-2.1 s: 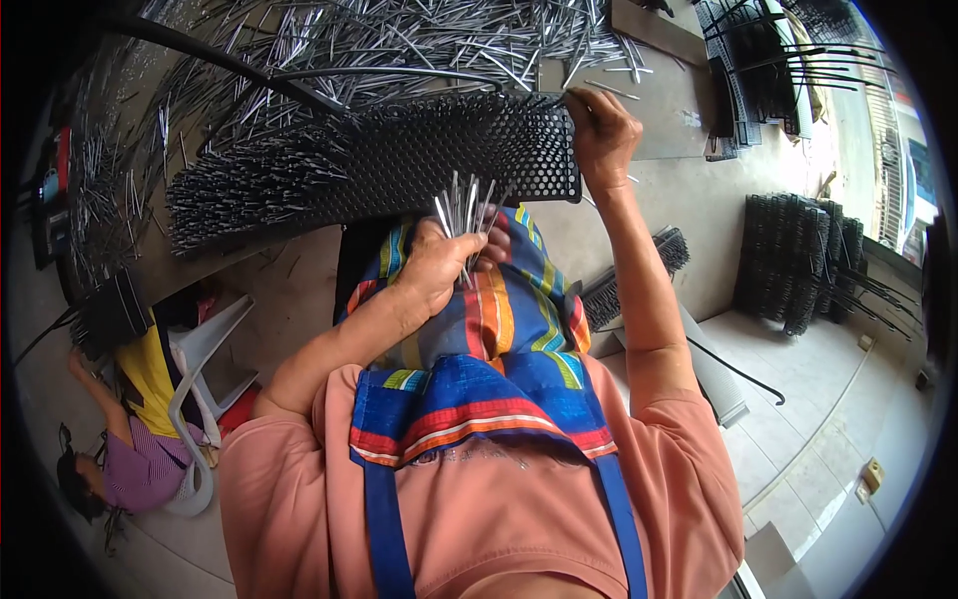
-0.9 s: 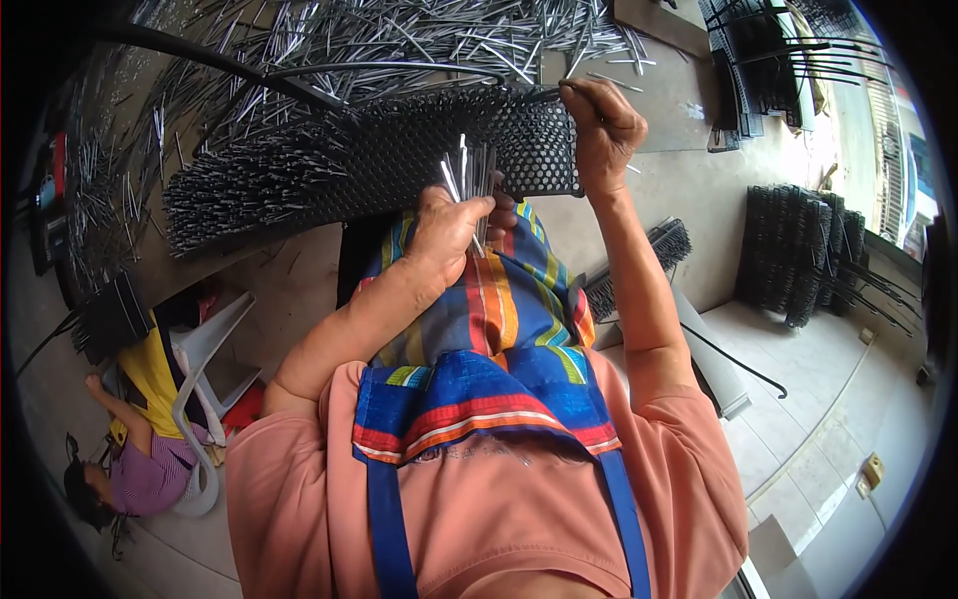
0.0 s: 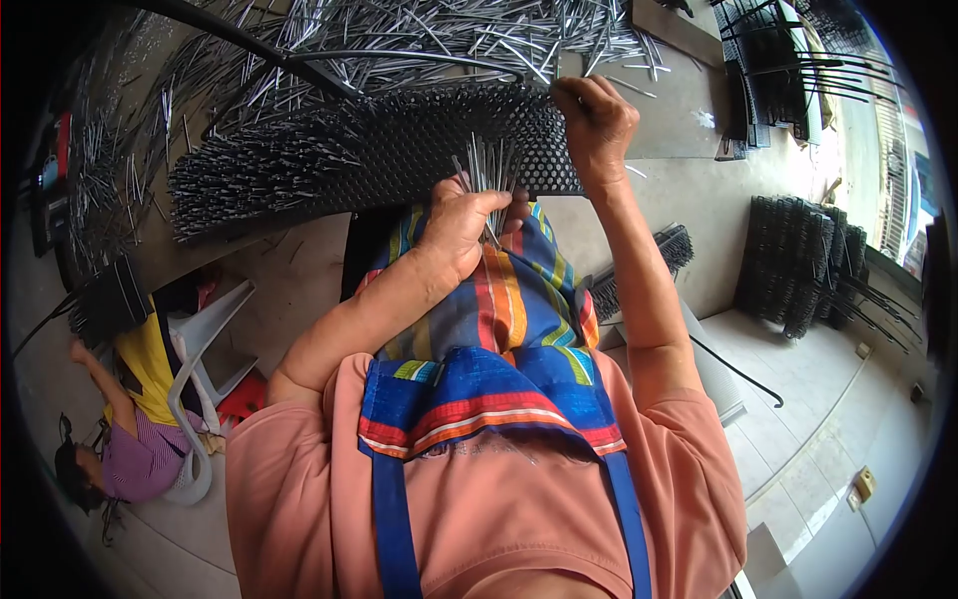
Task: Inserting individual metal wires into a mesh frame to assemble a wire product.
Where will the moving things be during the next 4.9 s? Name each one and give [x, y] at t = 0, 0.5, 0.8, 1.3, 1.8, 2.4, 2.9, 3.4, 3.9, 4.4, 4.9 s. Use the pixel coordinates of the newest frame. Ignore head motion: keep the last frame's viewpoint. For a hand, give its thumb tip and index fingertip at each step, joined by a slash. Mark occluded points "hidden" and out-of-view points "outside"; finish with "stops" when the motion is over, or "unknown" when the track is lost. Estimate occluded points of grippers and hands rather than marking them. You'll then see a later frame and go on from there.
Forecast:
bundle of metal wires: [491, 177] [500, 175] [493, 176] [494, 177] [496, 167] [488, 235] [478, 209] [510, 162] [519, 161] [486, 196] [465, 209]
single metal wire: hidden hidden hidden hidden hidden hidden hidden [537, 147] [563, 160] [613, 100] [591, 103]
left hand: [508, 195]/[514, 182] [522, 190]/[529, 170] [505, 191]/[516, 180] [513, 192]/[520, 183] [522, 182]/[530, 169] [498, 250]/[511, 236] [498, 223]/[508, 215] [527, 168]/[533, 159] [542, 171]/[548, 162] [497, 207]/[510, 205] [483, 225]/[496, 213]
right hand: [559, 91]/[560, 82] [525, 152]/[524, 151] [614, 96]/[611, 92] [577, 101]/[578, 95] [567, 119]/[572, 114] [619, 95]/[621, 92] [596, 101]/[599, 93] [600, 105]/[605, 103] [588, 132]/[590, 137] [638, 100]/[639, 99] [601, 106]/[608, 102]

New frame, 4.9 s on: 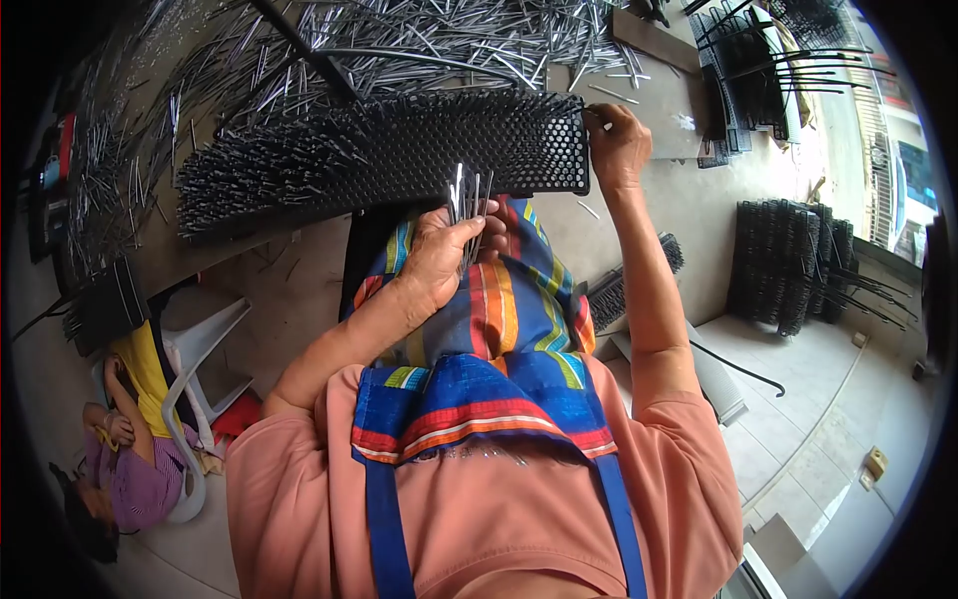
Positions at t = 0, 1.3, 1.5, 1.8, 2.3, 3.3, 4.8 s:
bundle of metal wires: [469, 205] [405, 219] [405, 214] [409, 213] [413, 210] [408, 204] [436, 211]
left hand: [486, 219]/[497, 209] [417, 214]/[432, 211] [423, 227]/[433, 219] [427, 223]/[438, 214] [427, 219]/[438, 215] [426, 204]/[434, 195] [448, 207]/[465, 204]
right hand: [590, 111]/[595, 108] [430, 97]/[431, 90] [424, 94]/[428, 88] [418, 94]/[418, 85] [404, 98]/[406, 91] [423, 174]/[434, 180] [441, 175]/[446, 182]

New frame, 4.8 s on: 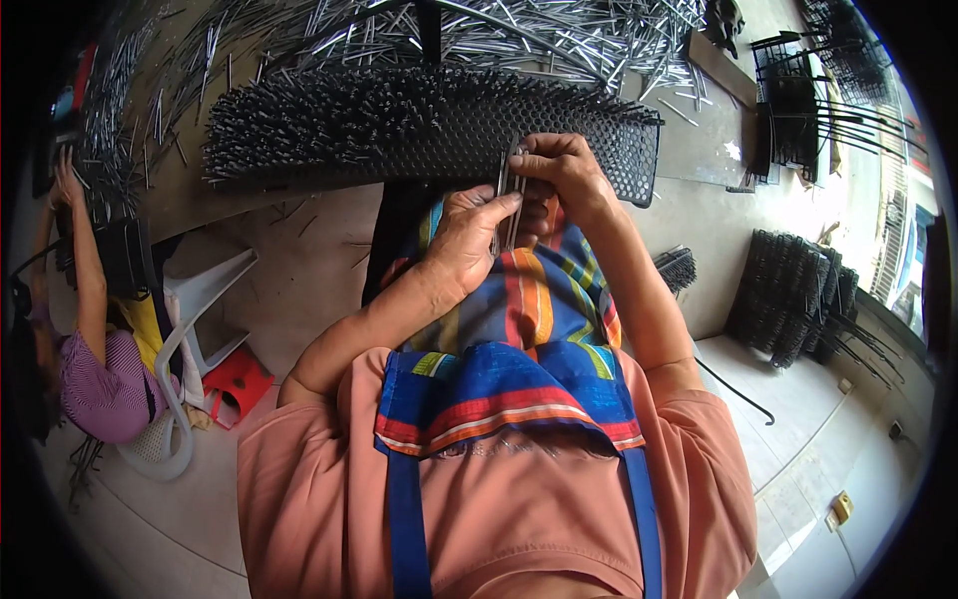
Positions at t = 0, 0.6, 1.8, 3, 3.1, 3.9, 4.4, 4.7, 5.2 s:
bundle of metal wires: [506, 198] [496, 173] hidden hidden hidden hidden hidden hidden hidden
left hand: [519, 196]/[536, 196] [504, 189]/[523, 188] [527, 155]/[552, 177] outside outside outside outside outside outside
right hand: [514, 161]/[517, 169] [561, 88]/[564, 81] [555, 134]/[555, 138] [560, 145]/[566, 132] [555, 145]/[561, 131] [542, 158]/[546, 146] outside outside outside

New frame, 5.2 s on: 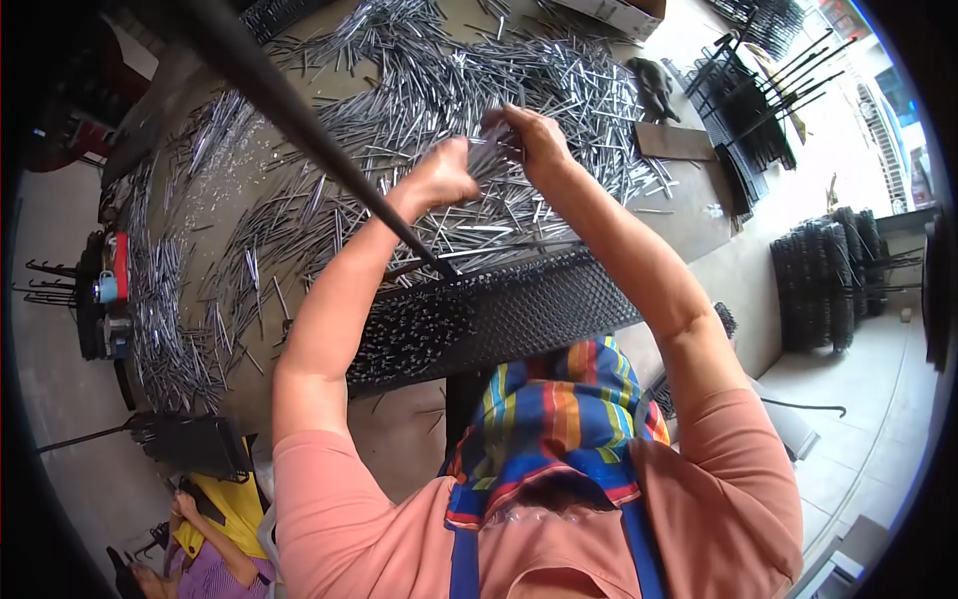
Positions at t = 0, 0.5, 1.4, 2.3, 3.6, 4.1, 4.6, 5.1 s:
bundle of metal wires: [486, 150] [312, 163] [516, 377] [500, 380] [495, 385] [495, 382] [504, 378] [502, 376]
left hand: [471, 177]/[470, 160] [345, 163]/[344, 152] [542, 389]/[542, 376] [530, 389]/[526, 378] [524, 388]/[522, 381] [526, 387]/[524, 373] [532, 385]/[532, 373] [530, 380]/[529, 370]
right hand: [504, 109]/[494, 116] [537, 250]/[533, 226] [596, 324]/[585, 327] [569, 345]/[567, 351] [491, 294]/[489, 286] [536, 323]/[537, 321] [521, 280]/[520, 277] [506, 286]/[507, 279]

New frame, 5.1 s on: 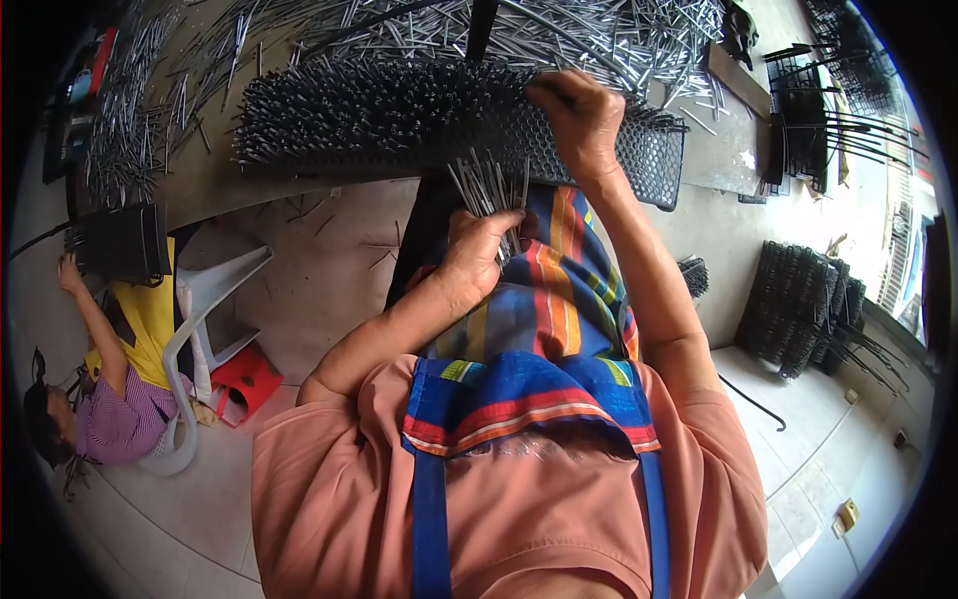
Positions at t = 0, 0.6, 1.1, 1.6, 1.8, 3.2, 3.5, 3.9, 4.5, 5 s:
bundle of metal wires: [489, 195] [502, 197] [503, 193] [508, 191] [507, 188] [526, 196] [535, 194] [522, 191] [536, 197] [537, 185]
left hand: [521, 210]/[523, 200] [535, 210]/[539, 193] [531, 207]/[535, 196] [543, 203]/[547, 197] [542, 196]/[546, 189] [559, 218]/[564, 202] [562, 217]/[568, 203] [552, 210]/[554, 202] [565, 223]/[572, 213] [570, 216]/[574, 202]
right hand: [537, 89]/[541, 81] [536, 171]/[546, 179] [582, 93]/[582, 85] [563, 94]/[567, 84] [561, 88]/[562, 79] [563, 173]/[567, 179] [568, 172]/[572, 183] [642, 119]/[643, 116] [621, 101]/[624, 94] [594, 161]/[597, 162]

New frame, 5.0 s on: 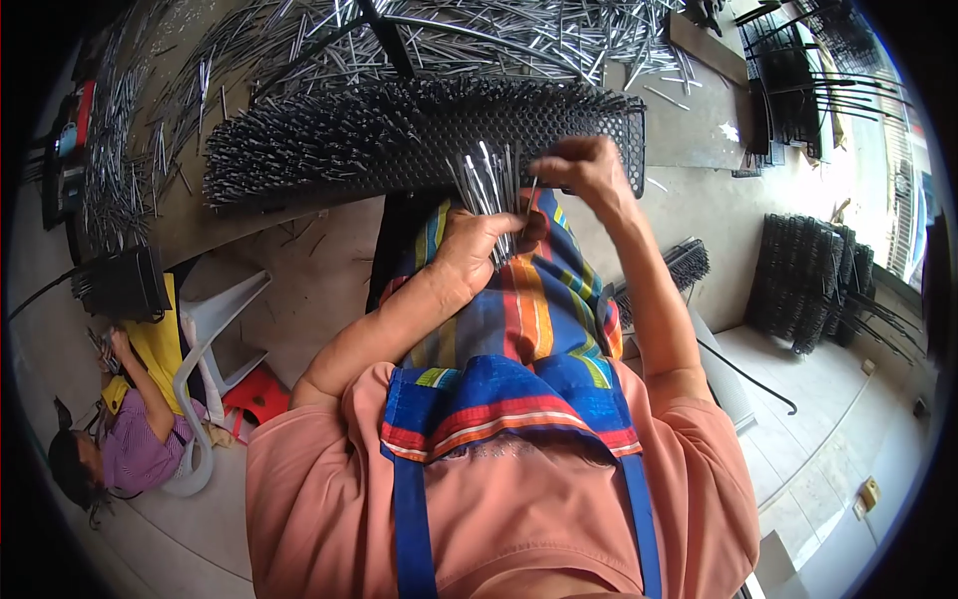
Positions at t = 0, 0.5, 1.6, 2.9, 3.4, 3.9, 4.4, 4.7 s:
bundle of metal wires: [488, 192] [476, 200] [490, 192] [464, 206] [473, 198] [460, 200] [466, 209] [456, 209]
left hand: [525, 218]/[528, 203] [514, 215]/[518, 207] [520, 216]/[526, 211] [488, 227]/[492, 213] [509, 217]/[514, 200] [498, 218]/[502, 203] [496, 227]/[501, 213] [488, 225]/[492, 215]
right hand: [544, 158]/[549, 158] [574, 128]/[573, 132] [570, 94]/[573, 85] [525, 96]/[528, 89] [505, 177]/[510, 180] [549, 135]/[548, 139] [558, 95]/[560, 89] [547, 96]/[550, 86]

